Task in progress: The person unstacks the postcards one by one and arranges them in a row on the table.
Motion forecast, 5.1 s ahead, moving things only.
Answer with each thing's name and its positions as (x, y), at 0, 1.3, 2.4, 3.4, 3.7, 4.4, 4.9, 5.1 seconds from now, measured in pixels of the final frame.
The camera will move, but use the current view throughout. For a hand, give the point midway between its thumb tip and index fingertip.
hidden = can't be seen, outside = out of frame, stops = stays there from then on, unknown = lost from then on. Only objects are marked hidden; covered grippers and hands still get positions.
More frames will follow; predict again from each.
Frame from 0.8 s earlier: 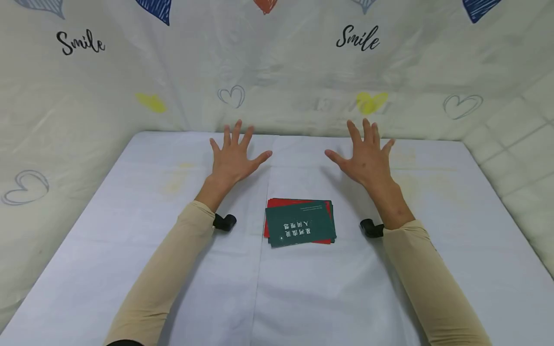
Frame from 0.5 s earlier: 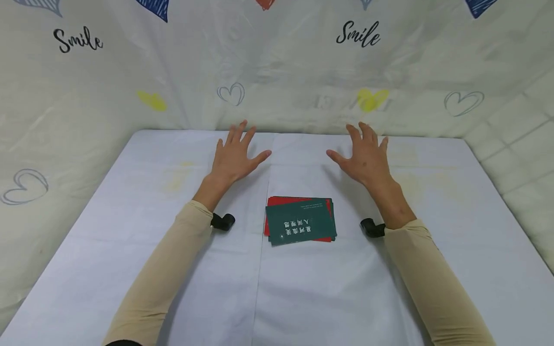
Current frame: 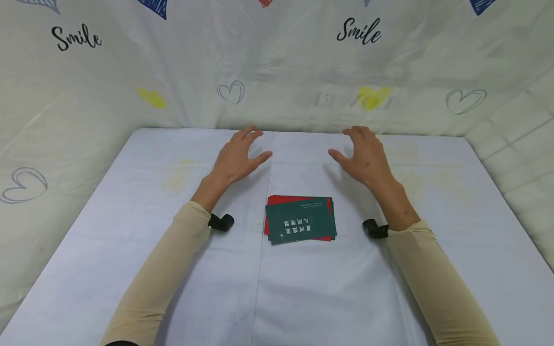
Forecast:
left hand: (273, 143) (284, 169) (288, 185) (291, 204) (291, 211) (292, 215) stops
right hand: (346, 142) (331, 166) (321, 185) (316, 210) (316, 215) (314, 221) stops

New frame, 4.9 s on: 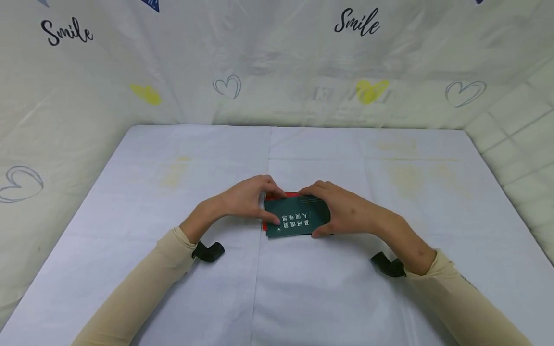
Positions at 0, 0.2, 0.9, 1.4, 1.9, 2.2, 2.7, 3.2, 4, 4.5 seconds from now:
dark green postcard with white text: (298, 216) (298, 216) (297, 198) (293, 192) (289, 186) (287, 181) (283, 175) (279, 170) (270, 162) (262, 156)
left hand: (290, 212) (290, 212) (289, 199) (285, 192) (280, 186) (276, 180) (269, 174) (264, 170) (254, 163) (248, 156)
right hand: (313, 216) (312, 214) (312, 200) (312, 195) (313, 190) (312, 184) (309, 173) (308, 167) (303, 159) (296, 154)

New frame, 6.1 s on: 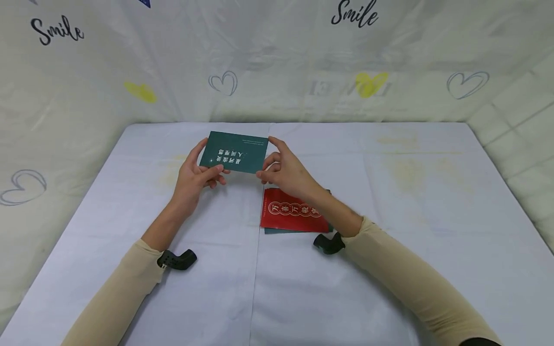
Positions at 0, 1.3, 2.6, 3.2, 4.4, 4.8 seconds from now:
dark green postcard with white text: (235, 152) (210, 155) (189, 155) (181, 157) (161, 163) (154, 164)
left hand: (221, 151) (199, 156) (175, 158) (164, 161) (145, 169) (139, 171)
right hand: (269, 155) (243, 170) (220, 174) (210, 175) (187, 184) (180, 184)

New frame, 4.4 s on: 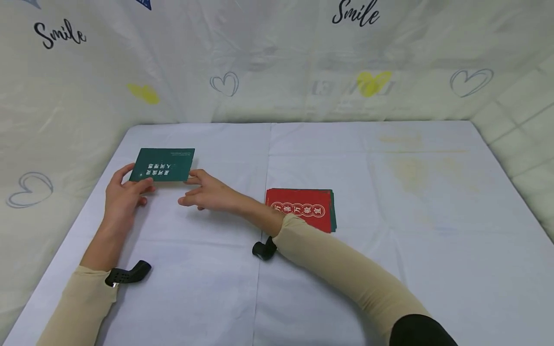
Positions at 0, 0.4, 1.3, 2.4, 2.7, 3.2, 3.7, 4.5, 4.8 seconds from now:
dark green postcard with white text: (163, 164) (157, 165) (149, 166) (140, 169) stops
left hand: (148, 170) (141, 172) (131, 173) (123, 176) (122, 176) (120, 177) stops
right hand: (189, 185) (182, 185) (172, 185) (162, 186) (161, 186) (160, 186) (160, 185) (162, 186) (158, 191)

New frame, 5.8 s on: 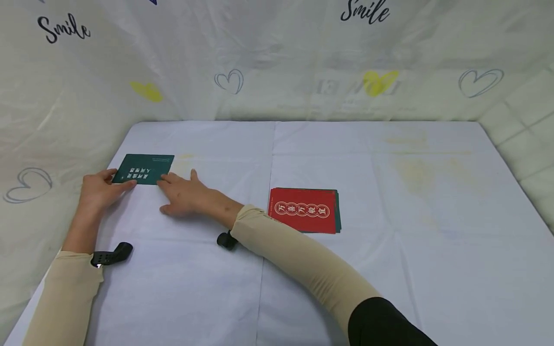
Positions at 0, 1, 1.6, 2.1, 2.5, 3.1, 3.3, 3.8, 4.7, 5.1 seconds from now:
left hand: (126, 177) (125, 181) (124, 182) (123, 180) (130, 161) (177, 153) (189, 153) (210, 157) (244, 166) (254, 169)

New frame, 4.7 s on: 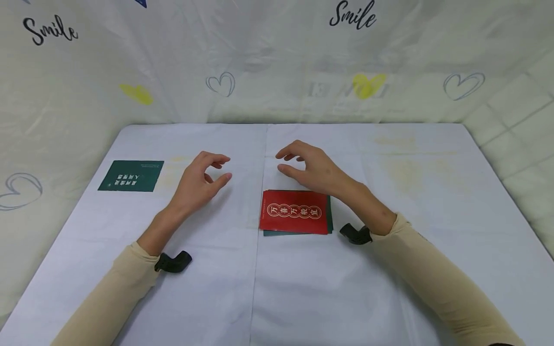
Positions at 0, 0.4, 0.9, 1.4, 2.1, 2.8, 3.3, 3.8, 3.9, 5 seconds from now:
red postcard with circled characters: (294, 211) (294, 211) (294, 211) (294, 211) (294, 211) (293, 209) (292, 209) (293, 206) (292, 204) (284, 184)
left hand: (236, 168) (245, 171) (260, 176) (276, 192) (282, 203) (283, 211) (283, 210) (284, 208) (283, 205) (274, 187)
right hand: (286, 164) (300, 168) (313, 174) (315, 187) (313, 206) (313, 214) (314, 215) (315, 211) (315, 209) (320, 180)

